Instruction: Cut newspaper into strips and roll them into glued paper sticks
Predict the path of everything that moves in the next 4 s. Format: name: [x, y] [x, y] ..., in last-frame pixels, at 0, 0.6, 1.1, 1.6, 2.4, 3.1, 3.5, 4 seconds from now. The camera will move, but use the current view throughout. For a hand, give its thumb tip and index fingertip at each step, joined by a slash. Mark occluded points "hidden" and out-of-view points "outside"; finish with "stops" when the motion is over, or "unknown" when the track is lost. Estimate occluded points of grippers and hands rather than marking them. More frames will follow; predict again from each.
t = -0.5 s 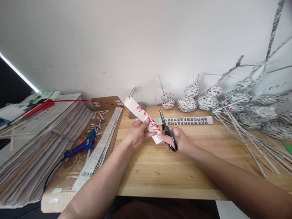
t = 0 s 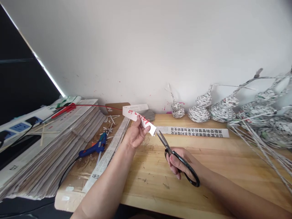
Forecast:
newspaper strip with red characters: [136, 116] [136, 115] [142, 117] [142, 114] [144, 118] [143, 117] [144, 120] [146, 121]
left hand: [139, 116]/[144, 118] [139, 117]/[143, 118] [151, 121]/[152, 123] [160, 131]/[153, 122] [159, 128]/[158, 129] [156, 125]/[156, 127] [158, 127]/[157, 128] [158, 127]/[157, 128]
right hand: [170, 156]/[173, 166] [168, 156]/[171, 166] [172, 148]/[169, 162] [176, 146]/[171, 163] [172, 146]/[171, 163] [170, 149]/[175, 165] [171, 147]/[172, 163] [169, 149]/[176, 163]

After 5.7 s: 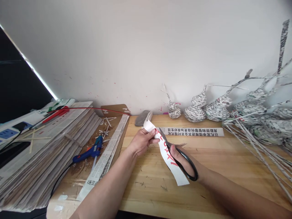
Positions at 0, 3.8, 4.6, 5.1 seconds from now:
newspaper strip with red characters: [156, 133] [169, 158] [171, 164] [169, 174]
left hand: [158, 131]/[158, 132] [161, 135]/[160, 135] [161, 134]/[162, 135] [161, 134]/[162, 137]

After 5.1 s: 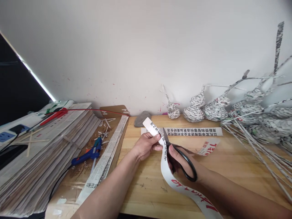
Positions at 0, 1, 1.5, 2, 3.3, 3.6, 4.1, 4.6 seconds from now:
black-handled scissors: [172, 150] [172, 151] [172, 150] [173, 150] [172, 152] [172, 151] [188, 134] [181, 136]
newspaper strip with red characters: [169, 175] [177, 178] [179, 180] [183, 179] [168, 188] [159, 198] [164, 180] [82, 73]
left hand: [161, 135]/[162, 138] [161, 136]/[161, 137] [158, 133]/[158, 135] [160, 134]/[160, 136] [163, 137]/[163, 138] [163, 138]/[163, 138] [127, 109]/[129, 115] [35, 41]/[46, 51]
right hand: [169, 145]/[170, 163] [168, 147]/[172, 163] [167, 147]/[173, 163] [167, 146]/[170, 164] [170, 143]/[169, 162] [171, 144]/[173, 163] [182, 132]/[183, 143] [174, 137]/[179, 146]

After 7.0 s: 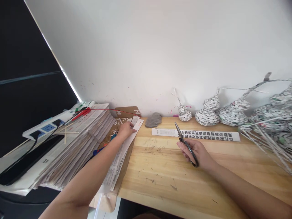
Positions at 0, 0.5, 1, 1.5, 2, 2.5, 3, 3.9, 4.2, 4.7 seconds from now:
black-handled scissors: [185, 143] [184, 143] [184, 143] [184, 143] [184, 143] [184, 144] [184, 143] [185, 143] [190, 139] [195, 133]
newspaper strip with red characters: [121, 152] [119, 152] [119, 153] [118, 153] [119, 151] [131, 152] [128, 154] [137, 161] stops
newspaper strip with black headline: [195, 134] [195, 134] [195, 134] [195, 134] [195, 134] [195, 134] [195, 134] [199, 136] [191, 135] [166, 131]
left hand: [136, 131]/[133, 127] [131, 126]/[129, 124] [129, 126]/[128, 121] [125, 126]/[126, 120] [126, 123]/[129, 122] [136, 125]/[138, 122] [134, 130]/[136, 122] [164, 135]/[164, 135] [155, 132]/[155, 131] [135, 131]/[138, 132]
right hand: [177, 145]/[185, 151] [177, 146]/[184, 150] [176, 146]/[185, 151] [177, 145]/[185, 151] [177, 146]/[184, 151] [177, 146]/[183, 151] [177, 146]/[183, 151] [177, 146]/[186, 152] [180, 143]/[188, 147] [185, 137]/[190, 133]

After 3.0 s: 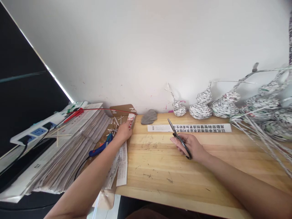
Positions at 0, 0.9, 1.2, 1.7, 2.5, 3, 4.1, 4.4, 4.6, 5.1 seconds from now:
black-handled scissors: [178, 137] [179, 137] [183, 133] [188, 127] [184, 129] [190, 127] [190, 127] [191, 126] [185, 129] [183, 133]
newspaper strip with red characters: [123, 152] [124, 145] stops
newspaper strip with black headline: [189, 128] [191, 129] [183, 129] [159, 126] [147, 126] [169, 121] [157, 122] [133, 108] [143, 113] [165, 123]
left hand: [130, 128]/[132, 120] [159, 131]/[159, 131] [150, 128]/[150, 128] [129, 129]/[132, 130] [122, 126]/[124, 124] [163, 125]/[168, 122] [145, 113]/[145, 111] [129, 111]/[126, 110] [150, 122]/[146, 117] [163, 130]/[168, 128]
right hand: [171, 141]/[177, 145] [171, 141]/[180, 146] [173, 138]/[182, 140] [179, 131]/[184, 127] [180, 133]/[183, 133] [181, 134]/[183, 133] [181, 133]/[186, 136] [181, 127]/[182, 128] [179, 131]/[179, 133] [177, 141]/[180, 140]

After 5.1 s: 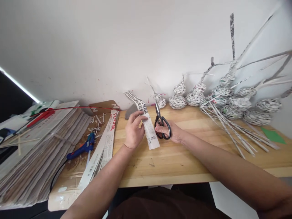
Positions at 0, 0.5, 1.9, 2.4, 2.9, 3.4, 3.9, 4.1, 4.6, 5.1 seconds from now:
black-handled scissors: [161, 121] [161, 121] [166, 118] [160, 125] [152, 146] [150, 144] [150, 145] [150, 145] [154, 135] [154, 135]
newspaper strip with black headline: [144, 114] [147, 122] [151, 128] [119, 110] [116, 112] [114, 114] [117, 114] [118, 114] [126, 110] [125, 111]
left hand: [144, 121]/[148, 119] [141, 122]/[139, 120] [128, 122]/[131, 118] [127, 113]/[129, 117] unknown
right hand: [155, 129]/[159, 128] [154, 131]/[158, 128] [164, 125]/[166, 127] [160, 118]/[162, 133] [153, 148]/[154, 158] [149, 143]/[155, 155] [147, 147]/[155, 157] [147, 146]/[155, 157] [151, 135]/[153, 144] [152, 135]/[153, 145]

